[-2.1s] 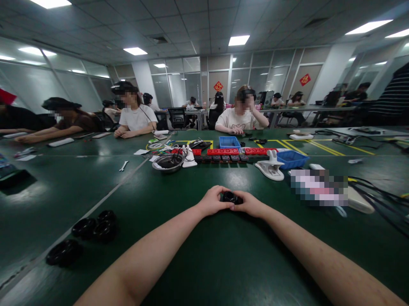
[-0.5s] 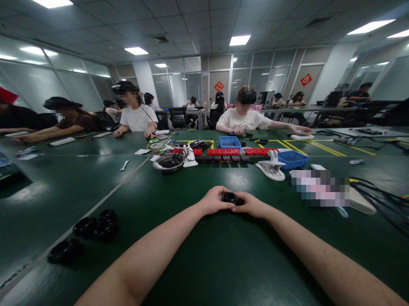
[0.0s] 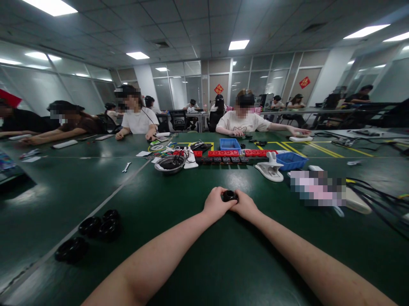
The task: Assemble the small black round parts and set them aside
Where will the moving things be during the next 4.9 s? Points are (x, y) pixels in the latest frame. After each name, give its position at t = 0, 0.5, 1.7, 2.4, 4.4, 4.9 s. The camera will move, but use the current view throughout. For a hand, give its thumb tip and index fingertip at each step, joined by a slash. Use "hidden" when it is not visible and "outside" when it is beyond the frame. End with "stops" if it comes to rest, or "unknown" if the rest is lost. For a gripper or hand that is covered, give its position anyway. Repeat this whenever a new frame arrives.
right hand: (229, 205)/(233, 199) (234, 212)/(226, 200) (228, 207)/(232, 200) (234, 211)/(226, 202) unknown

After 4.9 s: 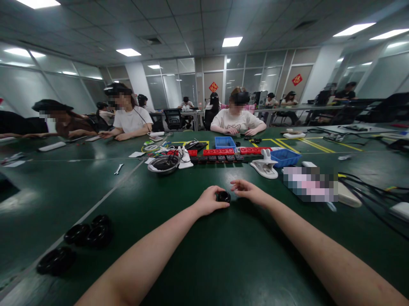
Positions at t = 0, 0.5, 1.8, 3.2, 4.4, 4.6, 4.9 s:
right hand: (234, 190)/(230, 181) (230, 208)/(221, 199) (230, 210)/(221, 201) (227, 209)/(220, 199) (222, 203)/(227, 197) (224, 209)/(222, 195) (229, 211)/(222, 202)

